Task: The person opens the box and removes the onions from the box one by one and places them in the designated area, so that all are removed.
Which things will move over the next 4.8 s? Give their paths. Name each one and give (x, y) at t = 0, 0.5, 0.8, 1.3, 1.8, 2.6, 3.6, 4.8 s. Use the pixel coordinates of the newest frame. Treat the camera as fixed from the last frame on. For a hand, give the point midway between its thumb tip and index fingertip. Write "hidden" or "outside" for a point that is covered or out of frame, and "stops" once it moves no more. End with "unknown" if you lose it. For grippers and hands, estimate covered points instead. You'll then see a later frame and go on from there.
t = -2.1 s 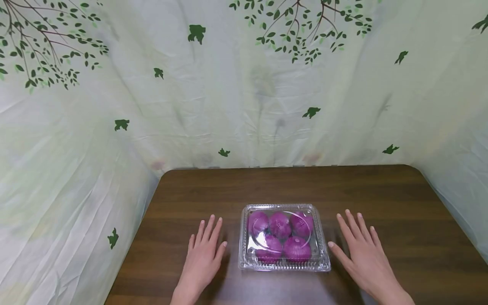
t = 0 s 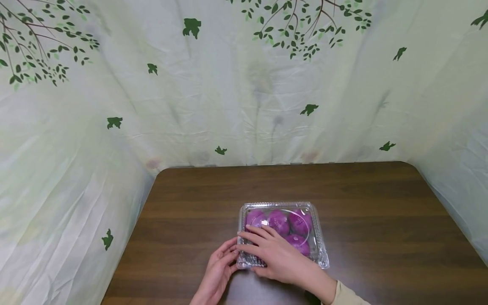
left hand: (233, 244) (232, 245) (232, 250) (233, 252) (233, 252) (232, 252) (233, 247) (244, 241)

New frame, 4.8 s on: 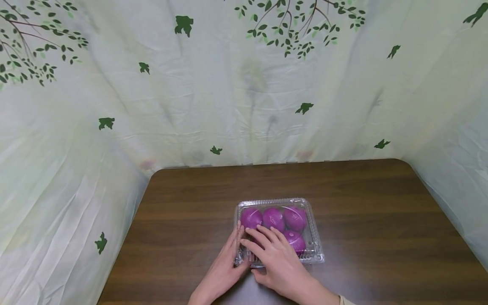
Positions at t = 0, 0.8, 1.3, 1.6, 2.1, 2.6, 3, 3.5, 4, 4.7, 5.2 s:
right hand: (240, 256) (285, 243) (288, 245) (288, 245) (291, 245) (294, 244) (297, 243) (303, 239) (303, 239) (303, 231) (305, 197)

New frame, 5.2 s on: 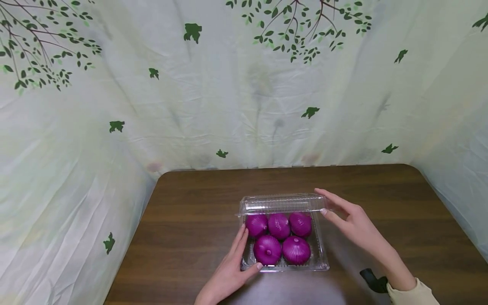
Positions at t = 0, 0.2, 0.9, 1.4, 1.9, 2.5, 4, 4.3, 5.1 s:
clear plastic clamshell box: (282, 235) (282, 232) (281, 222) stops
right hand: (311, 201) (310, 191) (306, 169) (302, 170) (297, 178) (304, 183) (292, 224) stops

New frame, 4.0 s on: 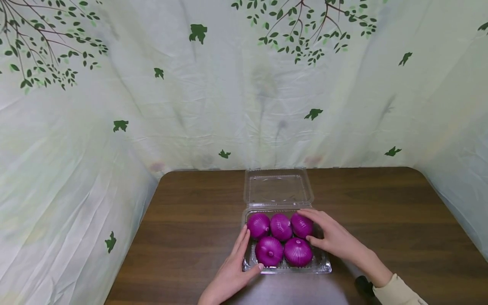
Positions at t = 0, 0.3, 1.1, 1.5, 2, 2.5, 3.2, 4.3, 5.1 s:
purple onion: (302, 225) (302, 225) (302, 225) (303, 222) (309, 219) (322, 220) (340, 225) stops
right hand: (295, 226) (294, 227) (294, 227) (295, 224) (301, 221) (312, 222) (326, 224) (329, 221) (333, 221)

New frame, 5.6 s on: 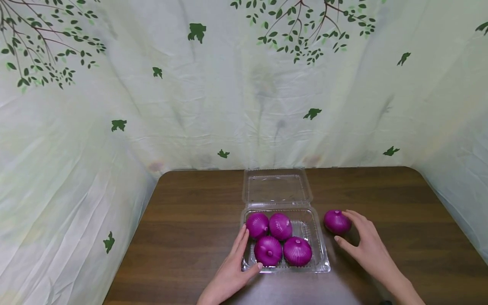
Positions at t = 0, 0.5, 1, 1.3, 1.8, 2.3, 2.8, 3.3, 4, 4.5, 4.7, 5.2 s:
purple onion: (297, 251) (297, 251) (297, 251) (297, 251) (297, 252) (297, 252) (299, 247) (308, 247) (332, 243) (356, 242) (366, 240) (374, 232)
right hand: (330, 226) (312, 236) (291, 242) (287, 246) (283, 249) (282, 250) (286, 247) (296, 245) (322, 241) (345, 240) (353, 237) (359, 228)

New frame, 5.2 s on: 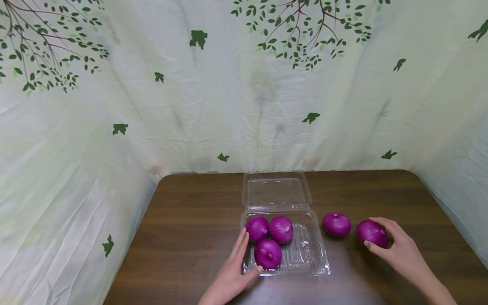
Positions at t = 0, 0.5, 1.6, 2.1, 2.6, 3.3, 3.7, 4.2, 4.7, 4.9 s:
purple onion: (372, 235) (369, 227) (362, 222) stops
right hand: (358, 230) (356, 222) (355, 214) (338, 218) (310, 226) (280, 232) (274, 230) stops

